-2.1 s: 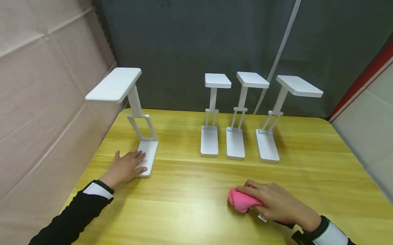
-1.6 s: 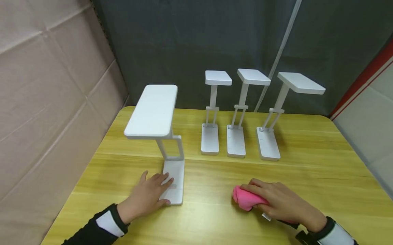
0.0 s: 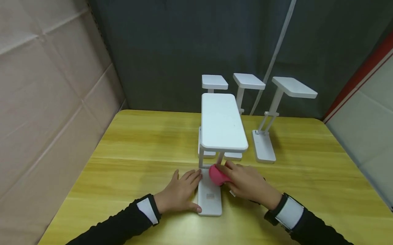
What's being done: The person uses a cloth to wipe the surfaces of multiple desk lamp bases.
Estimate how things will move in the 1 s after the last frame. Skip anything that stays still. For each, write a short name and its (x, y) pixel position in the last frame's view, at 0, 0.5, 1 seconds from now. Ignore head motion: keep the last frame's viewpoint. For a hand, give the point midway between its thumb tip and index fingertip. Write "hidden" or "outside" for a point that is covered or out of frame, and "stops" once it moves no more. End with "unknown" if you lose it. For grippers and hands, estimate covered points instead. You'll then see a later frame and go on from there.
pink cloth: (219, 176) (217, 195) (220, 204)
right hand: (222, 177) (221, 196) (224, 201)

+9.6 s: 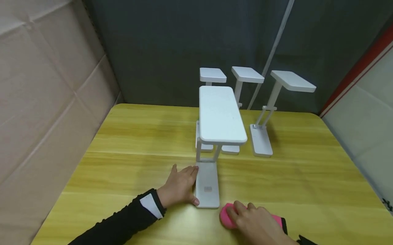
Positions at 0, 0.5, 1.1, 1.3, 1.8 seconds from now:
pink cloth: (230, 216) (201, 218) (221, 181) (213, 168) (219, 201)
right hand: (232, 223) (203, 227) (226, 184) (218, 171) (223, 202)

